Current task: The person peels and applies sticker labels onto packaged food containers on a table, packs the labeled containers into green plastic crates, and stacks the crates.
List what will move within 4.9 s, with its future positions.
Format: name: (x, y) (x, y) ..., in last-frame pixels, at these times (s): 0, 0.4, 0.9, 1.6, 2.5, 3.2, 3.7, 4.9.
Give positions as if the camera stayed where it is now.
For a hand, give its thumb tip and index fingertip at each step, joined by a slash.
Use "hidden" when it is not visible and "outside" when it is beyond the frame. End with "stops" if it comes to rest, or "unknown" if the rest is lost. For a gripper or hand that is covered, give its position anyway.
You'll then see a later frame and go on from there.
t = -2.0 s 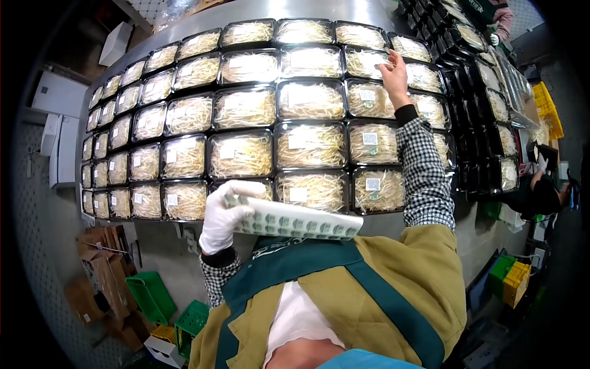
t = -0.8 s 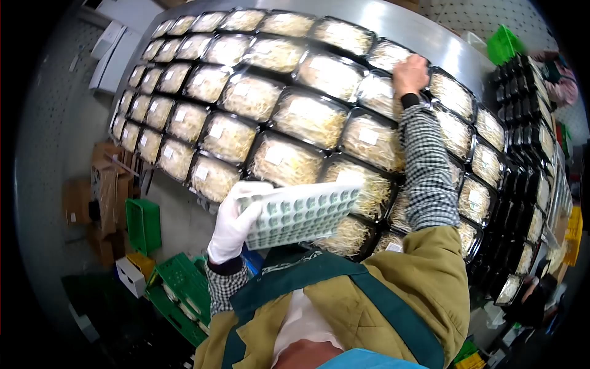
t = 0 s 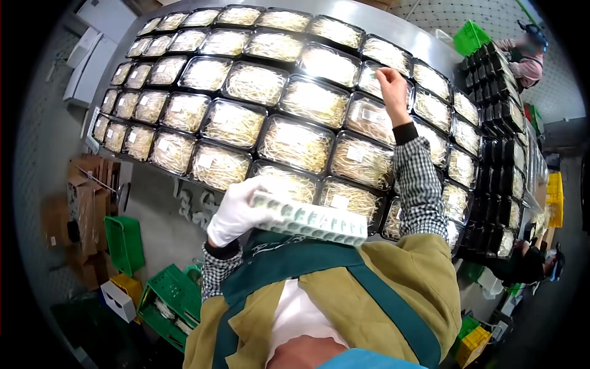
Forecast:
sheet of green stickers: (309, 220) (264, 208) (247, 201) (212, 256) (220, 235) (200, 237) (189, 248) (182, 184)
left hand: (280, 215)/(281, 190) (219, 211)/(216, 186) (206, 197)/(201, 179) (176, 246)/(174, 238) (176, 221)/(177, 219) (171, 228)/(172, 224) (174, 237)/(174, 234) (148, 173)/(150, 166)
right hand: (377, 72)/(378, 71) (392, 90)/(398, 93) (367, 122)/(368, 125) (242, 231)/(246, 203) (364, 189)/(379, 178) (265, 201)/(270, 201) (196, 238)/(185, 230) (310, 100)/(323, 86)

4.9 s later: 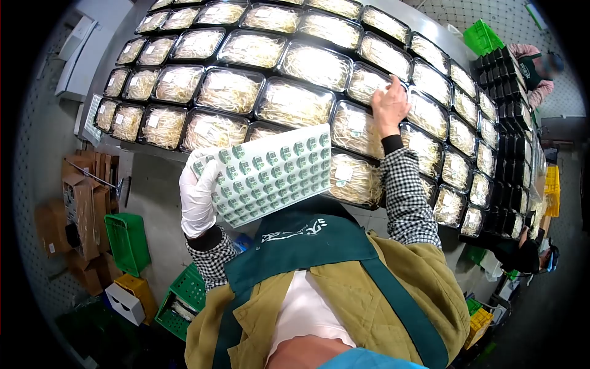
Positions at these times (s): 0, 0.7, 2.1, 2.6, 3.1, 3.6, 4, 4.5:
sheet of green stickers: (270, 175) (297, 112) (271, 110) (257, 111) (242, 127) (183, 186) (129, 200) (122, 276)
left hand: (216, 162)/(217, 153) (259, 94)/(262, 92) (228, 104)/(223, 103) (218, 107)/(221, 98) (219, 112)/(214, 107) (163, 188)/(169, 154) (118, 198)/(113, 184) (114, 278)/(109, 276)
right hand: (380, 91)/(393, 79) (322, 66)/(318, 55) (334, 2)/outside (326, 26)/(331, 30) (211, 100)/(211, 89) (307, 64)/(312, 66) (208, 105)/(213, 113) (124, 188)/(125, 190)

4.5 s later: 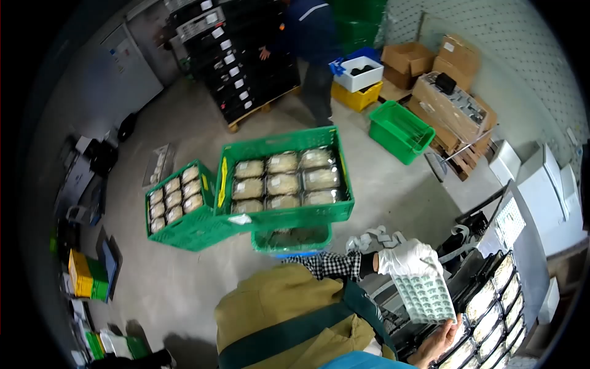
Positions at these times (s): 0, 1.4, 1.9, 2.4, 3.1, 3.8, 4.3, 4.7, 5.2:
sheet of green stickers: (424, 293) (426, 324) (439, 312) (439, 320) (442, 314) (440, 313) (452, 319) (456, 324) (474, 329)
left hand: (432, 273)/(438, 269) (455, 303)/(455, 301) (469, 286)/(467, 286) (470, 295)/(469, 296) (464, 295)/(463, 292) (466, 294)/(463, 293) (478, 296)/(476, 294) (482, 300)/(480, 299) (492, 306)/(489, 306)
right hand: (451, 322)/(450, 317) outside outside outside outside (450, 354)/(458, 356) outside outside outside

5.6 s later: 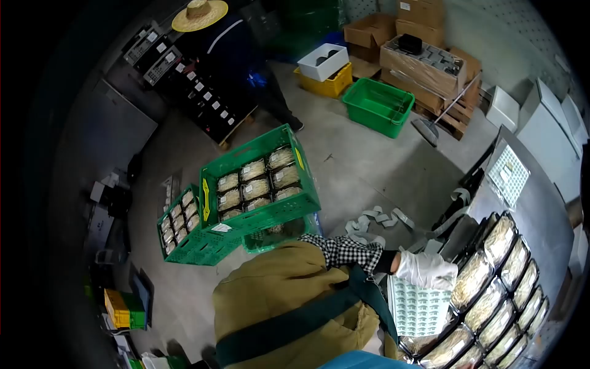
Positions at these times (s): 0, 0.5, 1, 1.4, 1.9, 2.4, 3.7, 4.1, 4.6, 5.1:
sheet of green stickers: (419, 307) (409, 226) (434, 227) (438, 300) (446, 298) (451, 308) (448, 314) (463, 273) (475, 259) (466, 246)
left hand: (450, 288)/(448, 283) (418, 213)/(415, 210) (444, 202)/(443, 201) (475, 261)/(466, 261) (471, 271)/(467, 265) (475, 281)/(472, 281) (466, 305)/(465, 302) (475, 252)/(484, 256) (488, 236)/(497, 236) (481, 217)/(484, 218)
right hand: (463, 337)/(469, 333) (435, 245)/(435, 250) (449, 226)/(464, 214) (481, 327)/(485, 325) outside outside (488, 333)/(488, 334) (468, 360)/(465, 367) (471, 304)/(472, 303) (465, 287)/(463, 290)

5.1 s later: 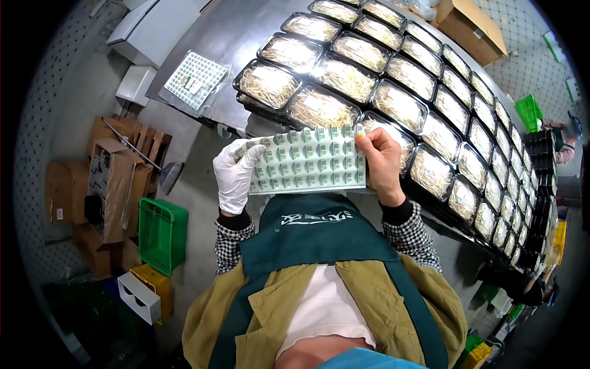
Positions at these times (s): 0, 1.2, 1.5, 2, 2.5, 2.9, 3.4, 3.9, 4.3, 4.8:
sheet of green stickers: (304, 161) (270, 144) (253, 145) (230, 154) (223, 163) (229, 166) (255, 149) (249, 115) (265, 74) (246, 60)
left hand: (262, 149)/(261, 140) (225, 133)/(224, 130) (210, 136)/(211, 134) (194, 153)/(193, 151) (191, 164)/(191, 160) (207, 158)/(207, 154) (223, 135)/(224, 136) (212, 107)/(213, 106) (237, 63)/(241, 59) (230, 43)/(233, 45)
right hand: (356, 143)/(358, 142) (379, 140)/(393, 135) (388, 145)/(401, 142) (381, 139)/(387, 140) (316, 111)/(322, 110) (240, 144)/(228, 133) (334, 69)/(356, 55) (355, 49)/(359, 50) (351, 41)/(354, 40) (247, 43)/(241, 33)

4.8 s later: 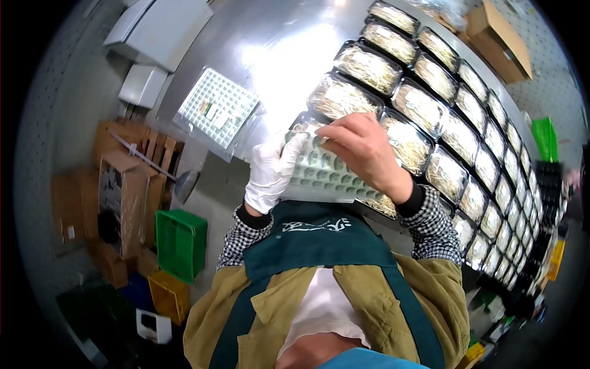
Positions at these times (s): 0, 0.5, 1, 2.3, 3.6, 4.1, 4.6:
sheet of green stickers: (327, 171) (319, 170) (312, 130) (324, 118) (238, 122) (232, 132) (227, 146)
left hand: (302, 137)/(302, 133) (285, 140)/(286, 125) (269, 100)/(266, 96) (295, 90)/(299, 85) (201, 116)/(200, 107) (196, 124)/(196, 116) (196, 132)/(195, 127)
right hand: (329, 147)/(323, 133) (437, 74)/(449, 67) (443, 45)/(453, 46) (302, 80)/(300, 69) (369, 66)/(376, 66) (286, 114)/(287, 115) (270, 130)/(260, 120)

